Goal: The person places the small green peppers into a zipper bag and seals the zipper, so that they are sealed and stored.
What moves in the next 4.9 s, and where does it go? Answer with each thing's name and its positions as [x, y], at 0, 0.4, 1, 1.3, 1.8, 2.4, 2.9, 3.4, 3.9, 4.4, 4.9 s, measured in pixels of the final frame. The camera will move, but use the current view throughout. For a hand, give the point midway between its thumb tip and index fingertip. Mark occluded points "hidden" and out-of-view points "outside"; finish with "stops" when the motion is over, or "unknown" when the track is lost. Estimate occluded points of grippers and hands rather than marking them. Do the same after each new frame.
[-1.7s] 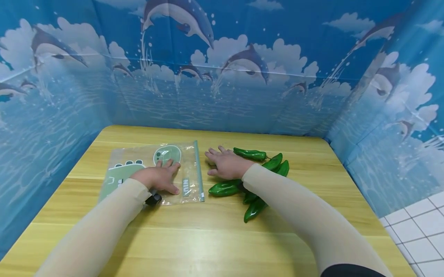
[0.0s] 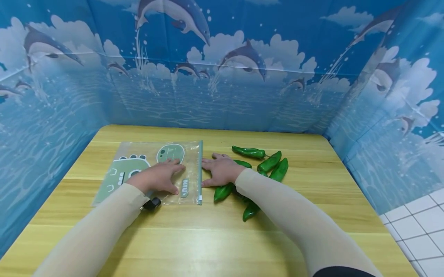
left hand: [190, 178] [199, 180] [203, 178] [204, 177] [207, 175] [206, 173] [203, 170] [201, 175] [200, 173] [197, 168] [194, 168]

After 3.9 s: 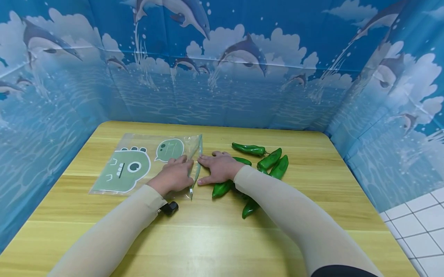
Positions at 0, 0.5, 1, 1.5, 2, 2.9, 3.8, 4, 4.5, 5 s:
left hand: [199, 170] [197, 165] [193, 164] [191, 165] [187, 164] stops

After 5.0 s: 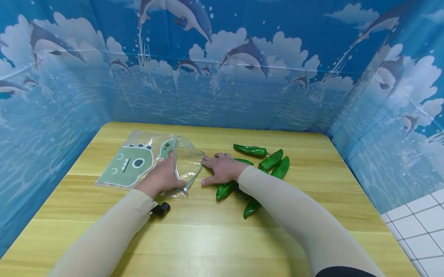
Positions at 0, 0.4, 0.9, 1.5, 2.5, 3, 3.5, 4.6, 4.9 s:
slender green pepper: [250, 150] [250, 150] [250, 150] [250, 150] [250, 150] [249, 149] [247, 146] [213, 155] [206, 157]
right hand: [207, 172] [209, 168] [233, 152] [260, 146] [262, 150] [262, 149] [260, 147] [228, 154] [221, 156]

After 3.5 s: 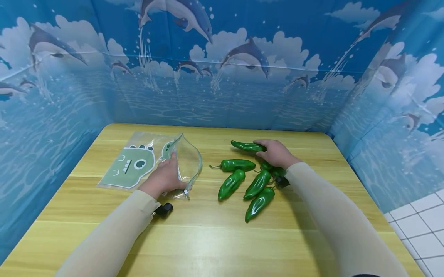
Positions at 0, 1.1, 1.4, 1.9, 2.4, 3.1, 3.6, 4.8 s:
slender green pepper: [248, 146] [214, 155] [207, 157] [202, 162] [200, 166] [197, 169] [194, 170] [189, 172]
right hand: [262, 147] [229, 154] [222, 157] [217, 160] [215, 163] [211, 166] [208, 167] [209, 169]

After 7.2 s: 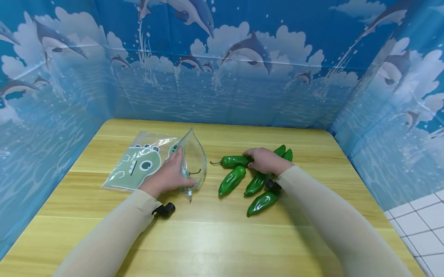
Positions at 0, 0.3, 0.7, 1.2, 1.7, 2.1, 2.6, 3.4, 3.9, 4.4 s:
plump green pepper: [236, 162] [236, 161] [237, 161] [237, 162] [238, 162] [236, 159] [233, 153] [220, 156] [210, 163] [202, 167]
right hand: [251, 160] [251, 161] [252, 163] [252, 164] [252, 163] [251, 161] [247, 159] [234, 158] [225, 163] [215, 164]

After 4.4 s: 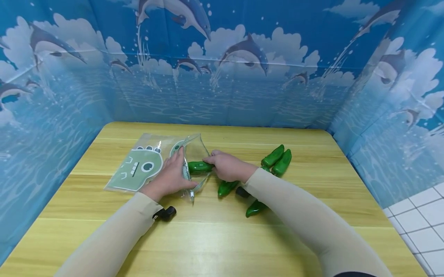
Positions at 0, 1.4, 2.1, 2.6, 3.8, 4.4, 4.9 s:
plump green pepper: [201, 167] [196, 171] [193, 173] stops
right hand: [214, 164] [207, 170] [204, 172] [202, 171] [237, 155] [260, 155] [265, 161]

